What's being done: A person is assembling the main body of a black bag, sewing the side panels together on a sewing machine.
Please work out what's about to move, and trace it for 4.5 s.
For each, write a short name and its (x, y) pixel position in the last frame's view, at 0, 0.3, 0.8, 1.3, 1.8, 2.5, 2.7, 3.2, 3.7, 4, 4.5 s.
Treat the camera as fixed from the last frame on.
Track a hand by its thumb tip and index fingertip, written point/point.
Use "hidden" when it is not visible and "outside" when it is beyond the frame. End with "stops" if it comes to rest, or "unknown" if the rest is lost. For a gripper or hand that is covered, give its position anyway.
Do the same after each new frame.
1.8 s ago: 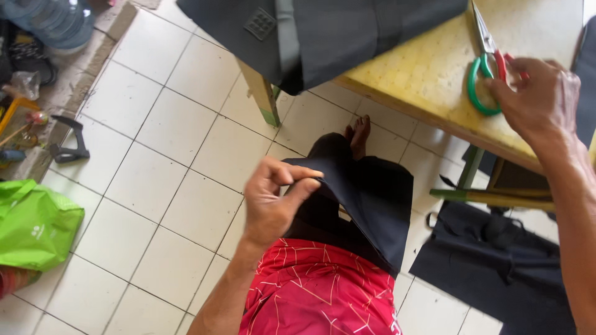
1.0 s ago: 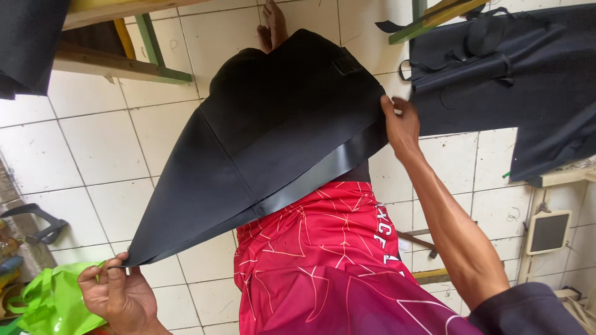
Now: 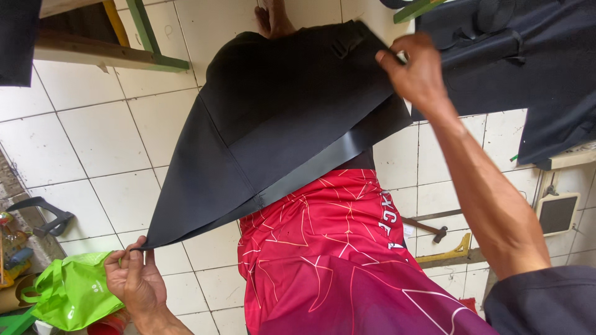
black fabric panel with buckles: (275, 126) (290, 127) (286, 135) (298, 133) (265, 229) outside (252, 311) (267, 269) outside outside outside
left hand: (138, 255)/(123, 258) (136, 250)/(123, 255) (144, 243)/(131, 248) (164, 235)/(154, 230) (252, 84)/(280, 50) (69, 249)/(215, 97) (296, 88)/(362, 98) (229, 77)/(279, 121) outside unknown
right hand: (381, 59)/(392, 54) (421, 67)/(427, 70) (401, 103)/(401, 105) (414, 102)/(430, 91) outside unknown

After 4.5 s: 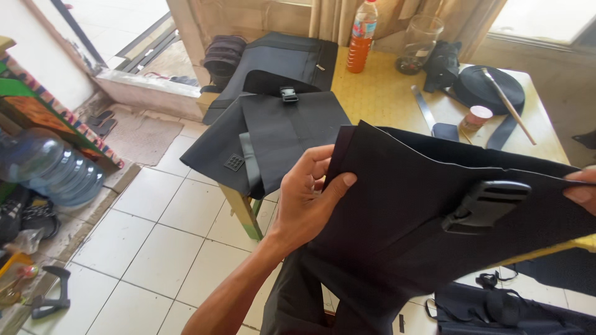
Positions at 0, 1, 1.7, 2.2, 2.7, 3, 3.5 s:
black fabric panel with buckles: (428, 219) (335, 302) (336, 301) (331, 307) (330, 313) (329, 313) (328, 301)
left hand: (352, 180)/(348, 155) (280, 319)/(280, 309) outside/(315, 329) outside/(322, 324) outside/(317, 332) outside (309, 326)/(309, 298)
right hand: (553, 176)/(574, 197) (368, 322)/(366, 319) outside outside/(365, 333) outside outside outside/(356, 331)

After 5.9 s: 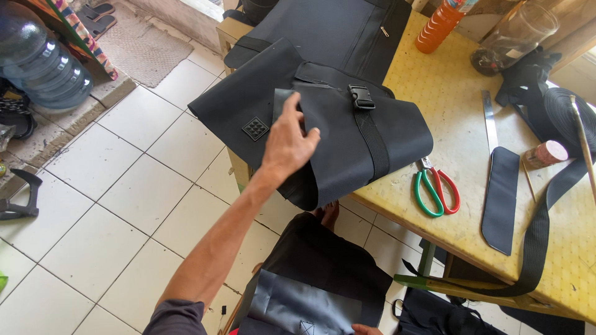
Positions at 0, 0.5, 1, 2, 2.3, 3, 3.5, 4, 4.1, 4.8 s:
black fabric panel with flap and strap: (359, 140) (359, 144) (359, 147) (360, 145) (365, 140) (375, 149) (388, 170) (391, 174) (391, 178) (381, 174)
left hand: (315, 138)/(297, 101) (309, 80)/(294, 64) (314, 74)/(299, 70) (311, 93)/(313, 90) (318, 97)/(320, 87) (351, 108)/(361, 102) (352, 145)/(365, 131) (358, 155)/(371, 137) (357, 155)/(370, 138) (361, 148)/(362, 120)

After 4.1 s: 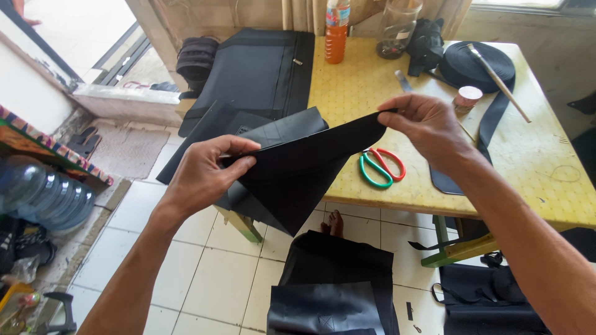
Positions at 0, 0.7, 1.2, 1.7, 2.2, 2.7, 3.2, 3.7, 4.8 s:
black fabric panel with flap and strap: (298, 172) (304, 173) (310, 177) (309, 180) (311, 180) (311, 180) (315, 182) stops
left hand: (255, 166)/(260, 150) (269, 160)/(262, 140) (272, 162)/(269, 146) (272, 176)/(270, 154) (265, 172)/(267, 152) (263, 173)/(271, 154) (283, 179)/(280, 163) (276, 176)/(274, 167) (275, 177)/(273, 170)
right hand: (377, 123)/(379, 108) (389, 122)/(389, 114) (393, 125)/(393, 117) (403, 124)/(404, 116) (406, 122)/(405, 115) (407, 122)/(408, 114) (407, 123)/(408, 114) (401, 128)/(402, 120) (392, 129)/(394, 119)

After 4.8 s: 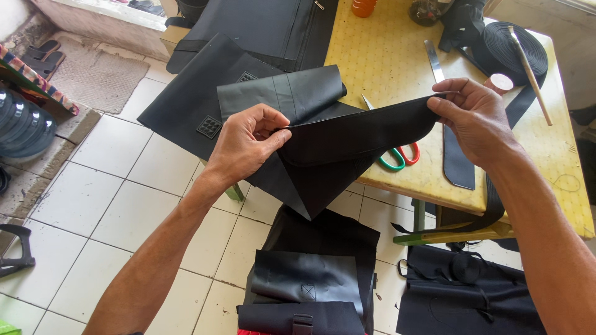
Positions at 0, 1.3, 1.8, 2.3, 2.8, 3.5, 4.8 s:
black fabric panel with flap and strap: (335, 151) (333, 152) (336, 152) (332, 143) (336, 138) (329, 138) (329, 135)
left hand: (291, 139)/(290, 131) (284, 144)/(284, 144) (287, 144)/(288, 143) (286, 133)/(285, 130) (278, 122)/(277, 117) (281, 125)/(279, 117) (278, 127)/(279, 119)
right hand: (430, 106)/(435, 95) (425, 106)/(426, 100) (427, 108)/(424, 102) (427, 92)/(423, 86) (415, 83)/(408, 78) (411, 86)/(407, 82) (413, 97)/(407, 82)

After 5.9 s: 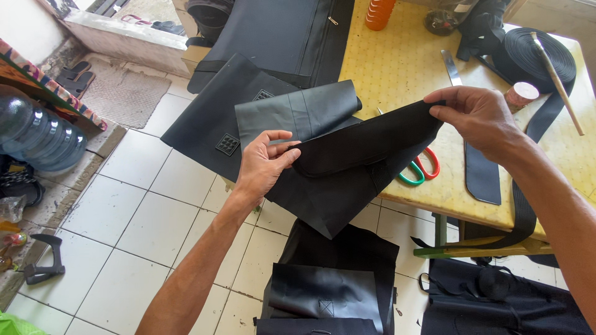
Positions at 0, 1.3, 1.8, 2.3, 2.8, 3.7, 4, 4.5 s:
black fabric panel with flap and strap: (345, 163) (347, 161) (345, 162) (349, 163) (350, 163) (361, 191) stops
left hand: (300, 157)/(292, 142) (292, 163)/(300, 148) (291, 158)/(299, 148) (299, 161)/(301, 147) (390, 252)/(402, 239) (408, 302)/(425, 291) (406, 299)/(423, 289) (397, 292)/(415, 276)
right hand: (432, 115)/(427, 105) (433, 113)/(427, 97) (431, 111)/(426, 96) (432, 111)/(429, 96) (479, 155)/(467, 145) (489, 204)/(489, 204) (492, 206)/(490, 204) (480, 221)/(478, 204)

